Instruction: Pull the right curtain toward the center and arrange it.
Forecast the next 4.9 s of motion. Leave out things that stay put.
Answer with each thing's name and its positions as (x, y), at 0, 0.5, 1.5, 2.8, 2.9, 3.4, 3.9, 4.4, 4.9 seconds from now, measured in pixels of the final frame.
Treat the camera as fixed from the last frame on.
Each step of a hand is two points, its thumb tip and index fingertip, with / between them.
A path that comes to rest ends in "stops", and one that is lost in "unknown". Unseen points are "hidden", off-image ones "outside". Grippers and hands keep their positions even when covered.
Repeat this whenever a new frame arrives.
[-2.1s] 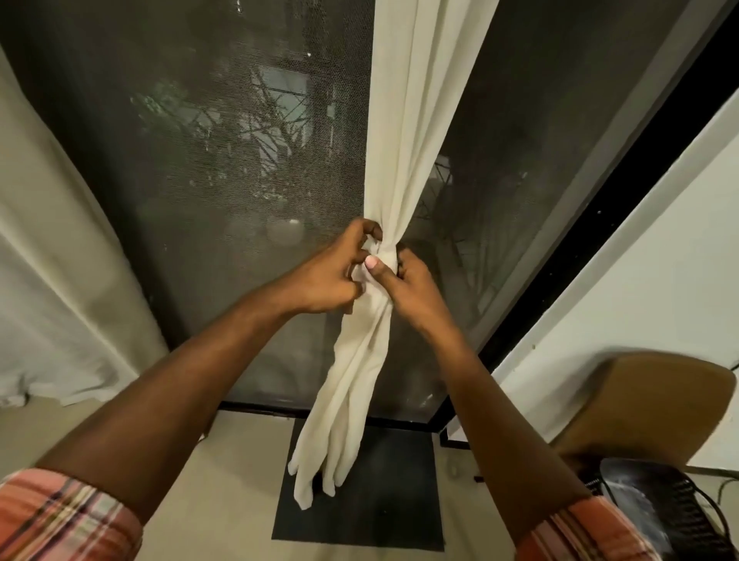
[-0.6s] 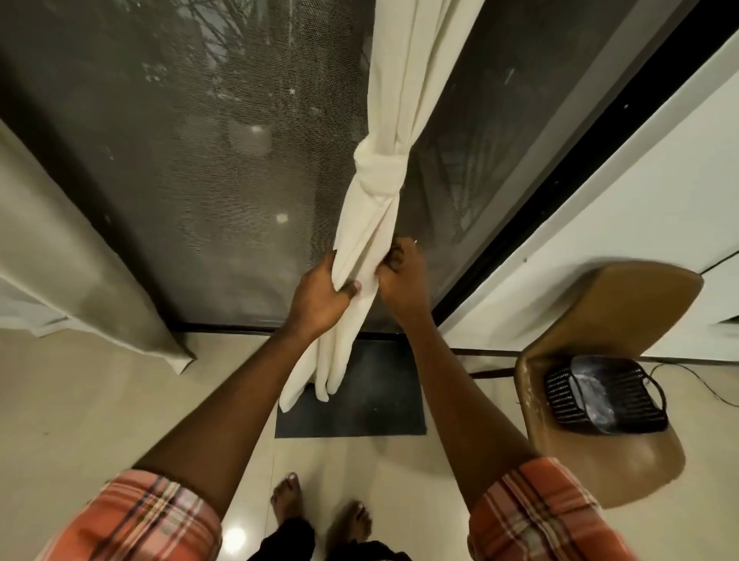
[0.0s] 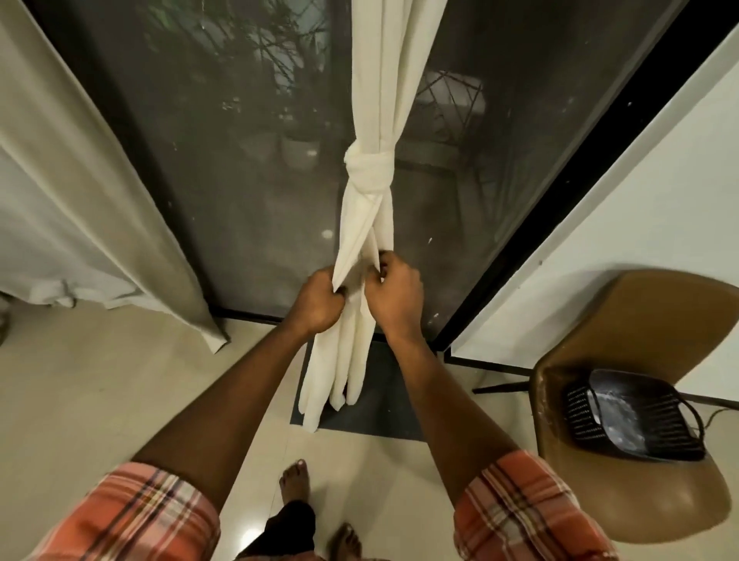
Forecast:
cream curtain with a knot: (369, 169) (379, 155) (358, 215) (342, 255) (338, 263) (342, 270) (335, 278) (339, 280) (350, 294)
left hand: (339, 291)/(349, 272) (338, 311)/(345, 281) (330, 336)/(331, 327) (301, 371)/(299, 364) (273, 363)/(269, 358) (299, 380)/(292, 366) (308, 396)/(314, 387) (304, 389)/(291, 382) (266, 376)/(266, 375)
right hand: (373, 265)/(372, 261) (369, 300)/(381, 285) (338, 331)/(336, 322) (320, 368)/(323, 362) (351, 372)/(355, 367) (327, 390)/(325, 379) (311, 387)/(308, 390) (320, 390)/(323, 380) (373, 389)/(379, 387)

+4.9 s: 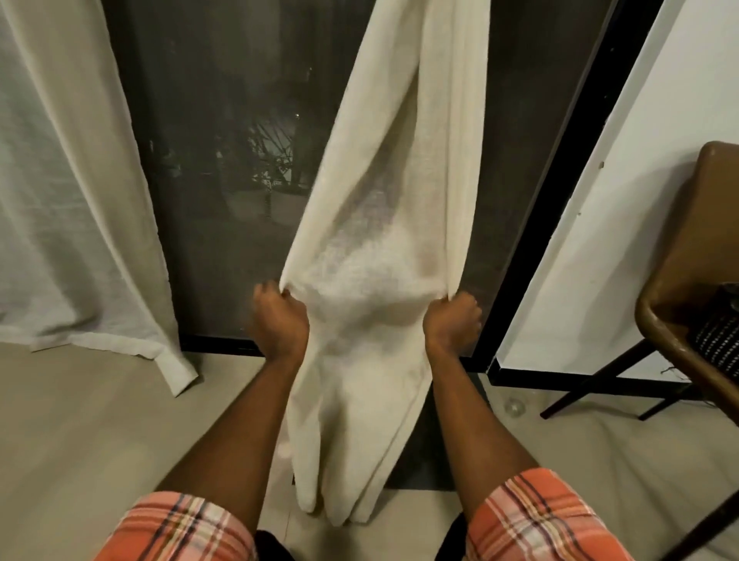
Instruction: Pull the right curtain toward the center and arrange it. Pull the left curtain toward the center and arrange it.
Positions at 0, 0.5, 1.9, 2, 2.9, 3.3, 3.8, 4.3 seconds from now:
cream curtain with a knot: (390, 197) (372, 210) outside stops
left hand: (280, 290)/(278, 297) (379, 335)/(377, 336) (372, 468)/(353, 433) (368, 469)/(357, 426) (370, 111)/(327, 41) (57, 9)/outside outside outside
right hand: (450, 302)/(454, 305) (363, 298)/(368, 314) (368, 452)/(379, 428) (379, 442)/(389, 410) (372, 82)/(383, 52) (138, 36)/(194, 8) outside outside

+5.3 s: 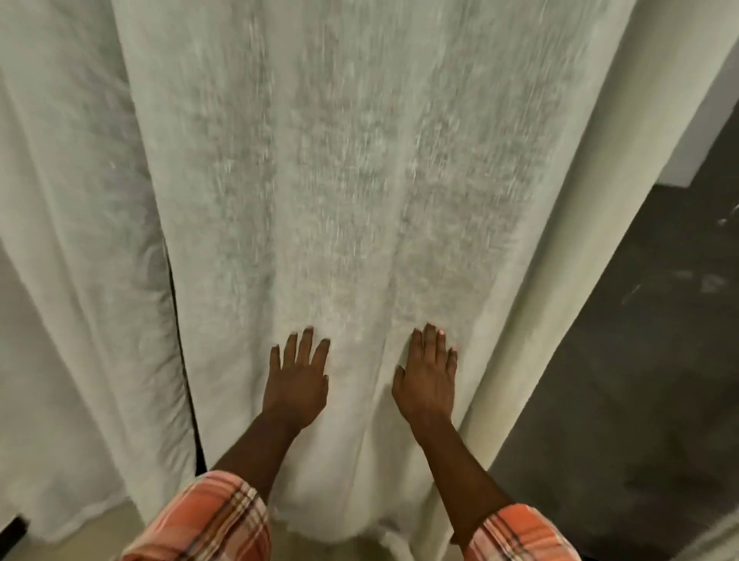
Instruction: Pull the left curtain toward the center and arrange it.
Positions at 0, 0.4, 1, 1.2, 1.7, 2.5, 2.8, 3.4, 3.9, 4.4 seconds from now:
cream eyelet curtain panel: (375, 231) (375, 231) (375, 231) (375, 231) (375, 231) outside outside outside outside outside
left hand: (324, 372)/(321, 333) (323, 230)/(325, 188) outside outside outside outside outside outside outside outside
right hand: (403, 366)/(421, 330) (435, 214)/(467, 169) outside outside outside outside outside outside outside outside

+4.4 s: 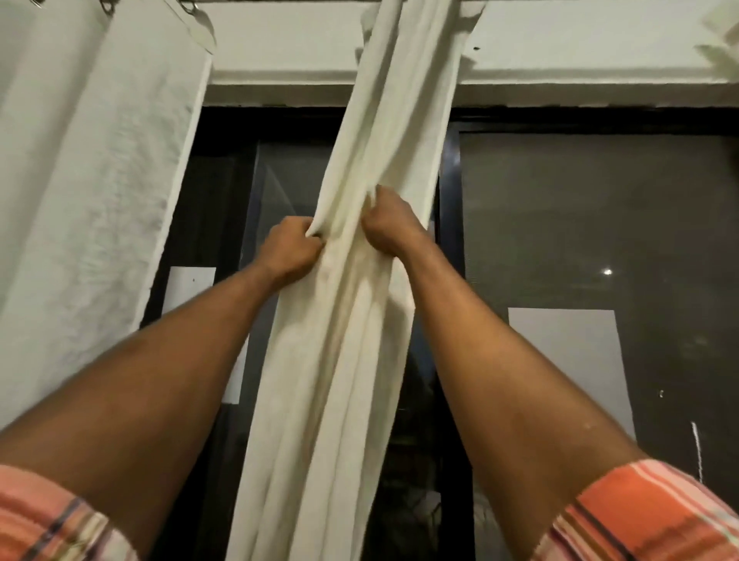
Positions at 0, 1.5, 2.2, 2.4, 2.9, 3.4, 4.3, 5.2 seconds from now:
cream eyelet curtain panel: (346, 289) (421, 278) (402, 365) (394, 411) (396, 491) (391, 533) (399, 415) (429, 235)
left hand: (318, 241)/(327, 240) (466, 221)/(426, 168) (429, 392)/(438, 402) (431, 432)/(429, 440) outside/(425, 557) outside (447, 509)/(452, 465) (415, 257)/(381, 224)
right hand: (367, 211)/(364, 199) (476, 216)/(479, 211) (449, 376)/(448, 380) (448, 435)/(449, 435) outside/(487, 558) outside (461, 455)/(457, 459) (454, 247)/(452, 244)

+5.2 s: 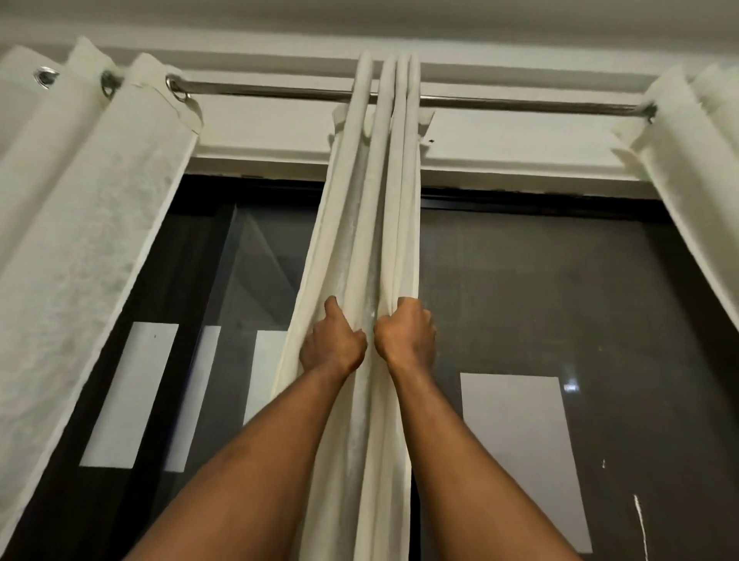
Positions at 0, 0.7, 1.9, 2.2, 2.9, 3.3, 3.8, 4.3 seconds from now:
cream eyelet curtain panel: (364, 312) (396, 301) (356, 405) (352, 463) (340, 498) (354, 436) (357, 336) (363, 321)
left hand: (359, 328)/(330, 296) (458, 304)/(457, 295) (372, 434)/(376, 441) (309, 440)/(315, 451) (379, 533)/(382, 548) (366, 459)/(365, 411) (329, 324)/(292, 293) (345, 286)/(330, 277)
right hand: (391, 321)/(391, 318) (477, 326)/(464, 328) (405, 417)/(400, 415) (436, 439)/(431, 443) (356, 453)/(370, 488) (391, 437)/(391, 433) (399, 355)/(400, 357) (399, 330)/(399, 325)

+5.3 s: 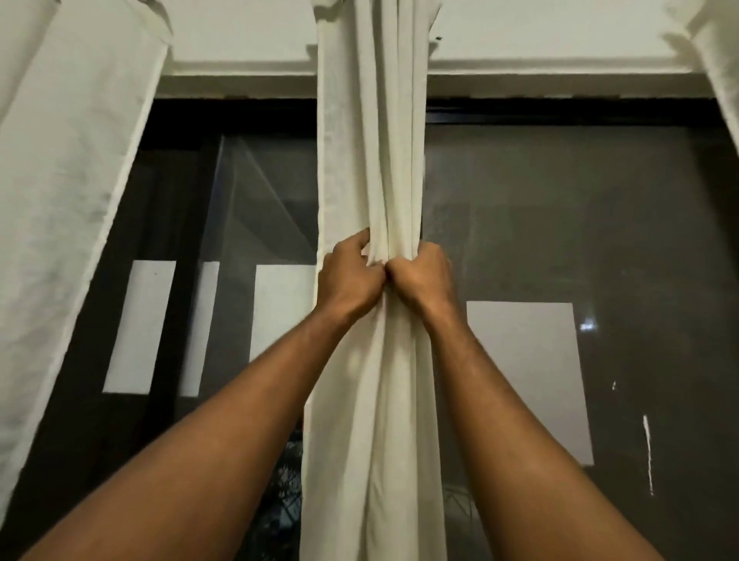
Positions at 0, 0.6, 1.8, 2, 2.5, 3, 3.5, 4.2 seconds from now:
cream eyelet curtain panel: (375, 289) (354, 398) (343, 522) (357, 534) outside outside outside outside
left hand: (384, 261)/(389, 231) (336, 321)/(371, 326) outside/(322, 551) outside outside outside outside outside
right hand: (384, 263)/(384, 255) (347, 380)/(350, 330) outside outside outside outside outside outside

